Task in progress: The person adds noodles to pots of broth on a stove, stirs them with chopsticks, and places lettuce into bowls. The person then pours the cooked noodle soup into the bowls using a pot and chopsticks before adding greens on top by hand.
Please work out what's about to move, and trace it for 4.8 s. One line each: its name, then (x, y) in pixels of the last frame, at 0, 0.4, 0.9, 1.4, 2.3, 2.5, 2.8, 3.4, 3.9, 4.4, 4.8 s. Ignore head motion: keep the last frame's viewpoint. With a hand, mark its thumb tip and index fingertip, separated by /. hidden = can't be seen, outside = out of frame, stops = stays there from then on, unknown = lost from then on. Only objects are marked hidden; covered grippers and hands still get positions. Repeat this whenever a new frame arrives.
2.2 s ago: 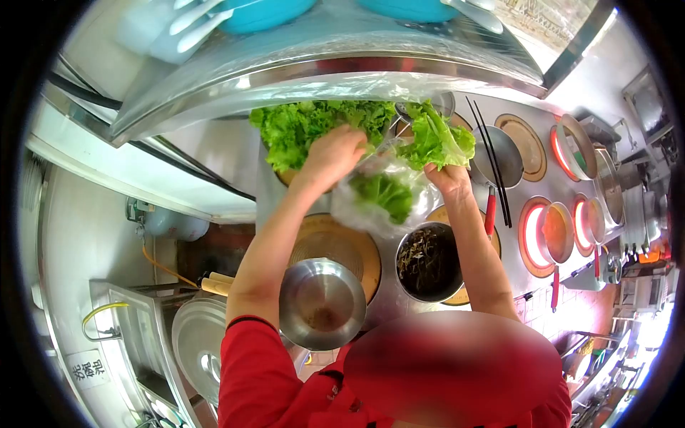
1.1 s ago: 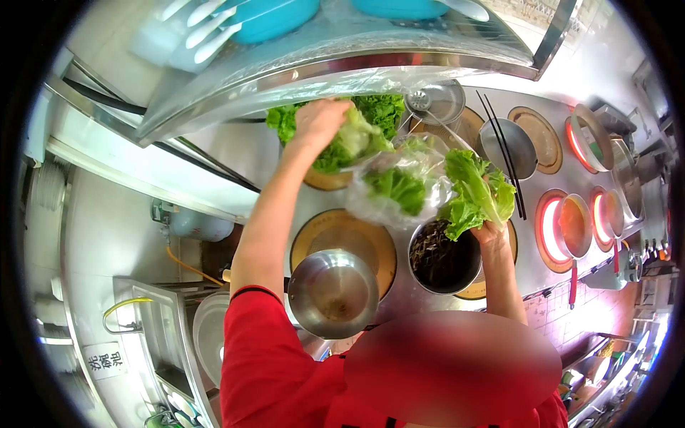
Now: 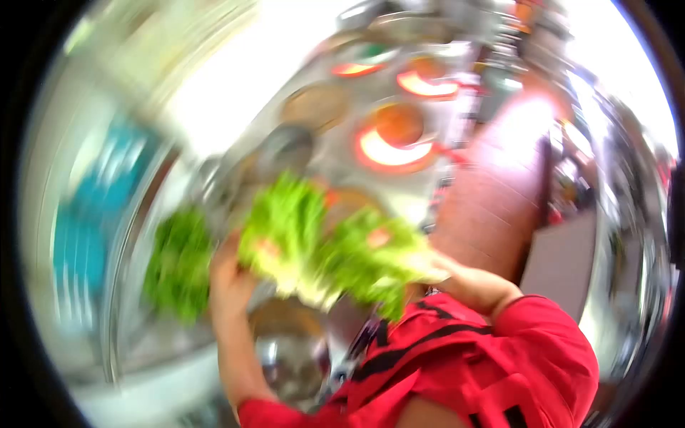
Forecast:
green lettuce leaves: (375, 260) (570, 216) (613, 200) (619, 165) (632, 162) (630, 157) (629, 149) stops
clear plastic bowl: hidden hidden hidden hidden hidden hidden hidden hidden hidden (651, 108) (614, 134)
clear plastic bowl: hidden hidden hidden hidden hidden hidden hidden hidden hidden (651, 108) (615, 133)
left hand: (267, 254)/(267, 243) (558, 190)/(564, 188) (585, 156)/(585, 156) (592, 111)/(593, 113) (646, 108)/(648, 107) (653, 116)/(654, 117) (653, 116)/(653, 117) (655, 117)/(655, 117) (656, 115)/(655, 115) (650, 104)/(649, 103) (613, 135)/(613, 136)
right hand: (384, 229)/(365, 233) (574, 205)/(558, 191) (616, 196)/(611, 189) (625, 168)/(621, 164) (636, 162)/(637, 168) (633, 157)/(635, 165) (632, 150)/(633, 158) stops

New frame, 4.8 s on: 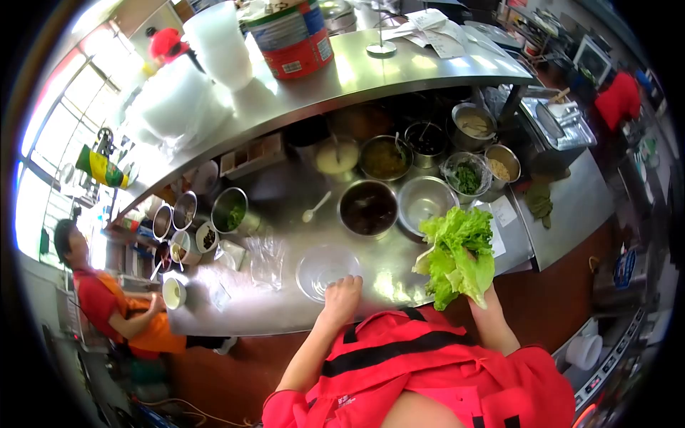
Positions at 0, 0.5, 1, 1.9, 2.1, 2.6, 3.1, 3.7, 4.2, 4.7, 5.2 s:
green lettuce leaves: (457, 258) (456, 259) (451, 259) (453, 254) (454, 257) (451, 258) (398, 278) (405, 277) (436, 270) (451, 268) (420, 279)
curly green lettuce leaf: hidden hidden hidden hidden hidden hidden hidden hidden (376, 263) (381, 275) (361, 266)
clear plastic bowl: (327, 273) (305, 263) (311, 278) (297, 266) (277, 255) (368, 275) (338, 274) stops
clear plastic bowl: (327, 275) (306, 264) (312, 279) (302, 265) (295, 258) stops
left hand: (353, 288)/(353, 286) (315, 296)/(311, 294) (326, 296)/(319, 293) (293, 282)/(295, 278) (281, 279)/(283, 274) (382, 309)/(384, 306) (364, 279)/(366, 265) (380, 284)/(379, 268) (367, 280)/(364, 266) (369, 274)/(371, 255) (353, 268)/(345, 261)
right hand: (461, 241)/(464, 217) (462, 238)/(458, 216) (459, 240)/(455, 220) (457, 293)/(463, 274) (459, 293)/(464, 274) (456, 252)/(453, 236) (398, 271)/(388, 261) (403, 268)/(392, 260) (438, 255)/(426, 248) (455, 253)/(443, 242) (421, 263)/(411, 253)

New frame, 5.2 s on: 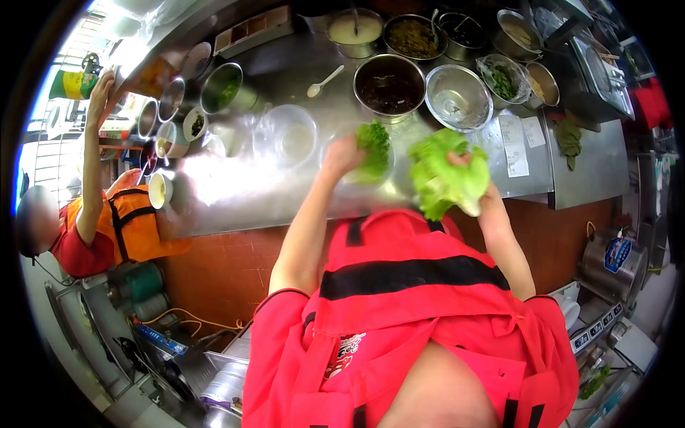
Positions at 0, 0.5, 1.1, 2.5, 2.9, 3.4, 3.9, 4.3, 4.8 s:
green lettuce leaves: (447, 173) (394, 183) (404, 171) (281, 128) (264, 122) (261, 122) (285, 132) (290, 130) (299, 126)
curly green lettuce leaf: (371, 151) (363, 156) (359, 144) (358, 159) (358, 159) (358, 159) (358, 159) (353, 153) (373, 160)
clear plastic bowl: (287, 137) (287, 137) (287, 137) (287, 137) (287, 137) (287, 137) (287, 137) (287, 137) (297, 126)
left hand: (363, 152)/(354, 143) (352, 165)/(347, 151) (361, 169)/(367, 155) (270, 141)/(274, 127) (227, 125)/(231, 120) (231, 128)/(233, 121) (278, 142)/(285, 135) (295, 150)/(295, 132) (297, 136)/(298, 123)
right hand: (453, 155)/(441, 141) (387, 177)/(378, 168) (399, 158)/(391, 153) (296, 112)/(289, 106) (297, 118)/(291, 112) (301, 94)/(299, 90) (377, 133)/(376, 126) (362, 160)/(347, 143) (376, 154)/(364, 145)

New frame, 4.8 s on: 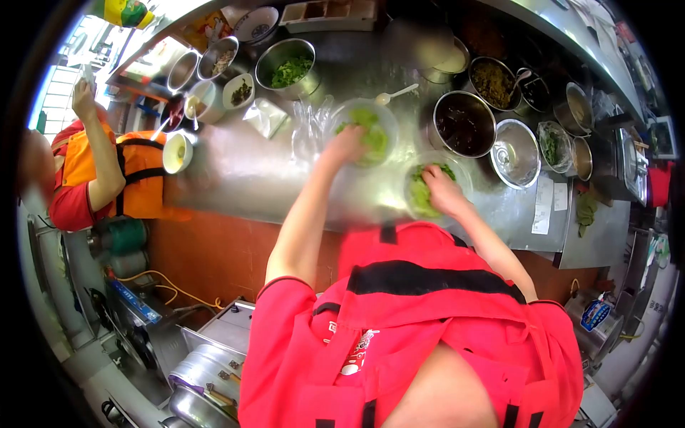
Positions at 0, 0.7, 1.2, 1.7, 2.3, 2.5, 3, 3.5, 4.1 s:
green lettuce leaves: (366, 134) (407, 178) (408, 202) (410, 198) (410, 198) (410, 198) hidden hidden hidden
curly green lettuce leaf: (426, 189) (461, 193) (460, 187) (462, 191) (462, 191) (462, 191) hidden hidden hidden
clear plastic bowl: (436, 187) (465, 201) (465, 193) (463, 193) (463, 193) (463, 193) hidden hidden hidden
clear plastic bowl: (362, 133) (399, 171) (398, 195) (402, 194) (402, 194) (402, 194) hidden hidden hidden
left hand: (362, 144)/(365, 131) (398, 194)/(411, 164) (399, 215)/(412, 186) (435, 218)/(436, 210) (526, 297)/(529, 294) (540, 326)/(542, 323) (560, 347)/(561, 344) (587, 334)/(586, 331) (572, 374)/(571, 373)
right hand: (435, 186)/(425, 173) (467, 209)/(461, 199) (461, 206)/(456, 200) (485, 223)/(484, 211) (521, 300)/(522, 293) (527, 328)/(528, 322) (551, 346)/(551, 341) (563, 353)/(561, 351) (544, 423)/(544, 424)

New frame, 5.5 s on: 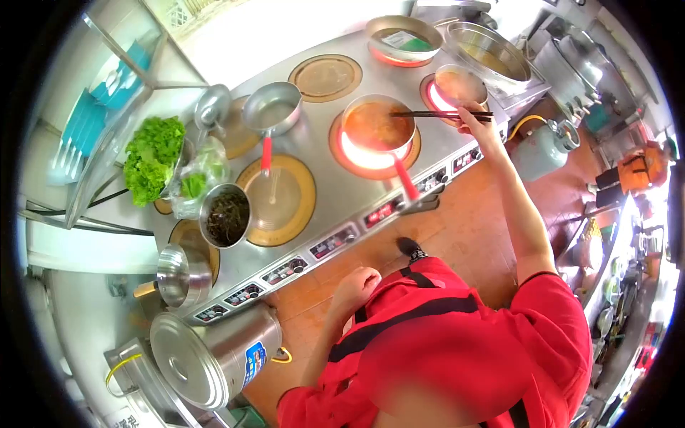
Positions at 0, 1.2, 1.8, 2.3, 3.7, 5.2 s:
long black chopsticks: (441, 114) (433, 124) (430, 110) (438, 98) (443, 118) (526, 83)
left hand: (378, 279)/(376, 278) (401, 227)/(390, 222) (392, 235)/(390, 230) (399, 234)/(397, 229) (388, 244)/(389, 239) (501, 149)/(497, 149)
right hand: (462, 109)/(458, 108) (467, 108)/(457, 114) (496, 125)/(487, 126) (500, 104)/(492, 105) (457, 104)/(453, 111) (541, 75)/(537, 75)

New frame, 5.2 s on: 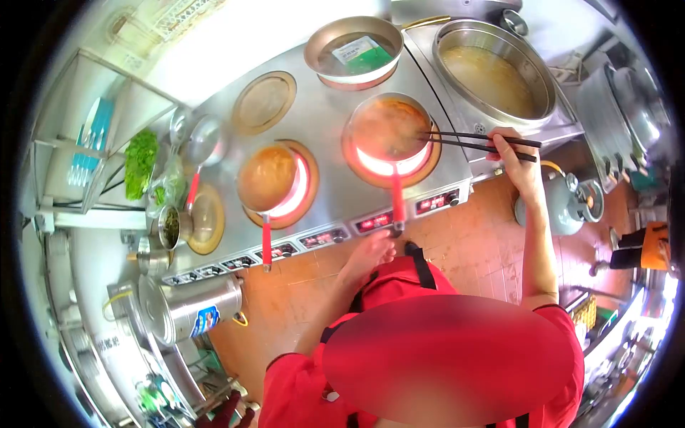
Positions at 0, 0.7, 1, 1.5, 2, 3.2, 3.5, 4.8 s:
long black chopsticks: (477, 142) (447, 150) (476, 136) (409, 129) (475, 128) (482, 143) (486, 137) (452, 127)
left hand: (384, 240)/(391, 234) (381, 243)/(386, 234) (373, 244)/(379, 236) (357, 255)/(363, 248) (369, 252)/(375, 245) (383, 229)/(390, 236) (383, 223)/(390, 233) (285, 254)/(292, 256)
right hand: (498, 138)/(492, 136) (462, 145)/(455, 143) (493, 131)/(487, 129) (428, 128)/(424, 122) (501, 114)/(493, 112) (539, 136)/(533, 130) (556, 150)/(548, 141) (538, 175)/(528, 170)

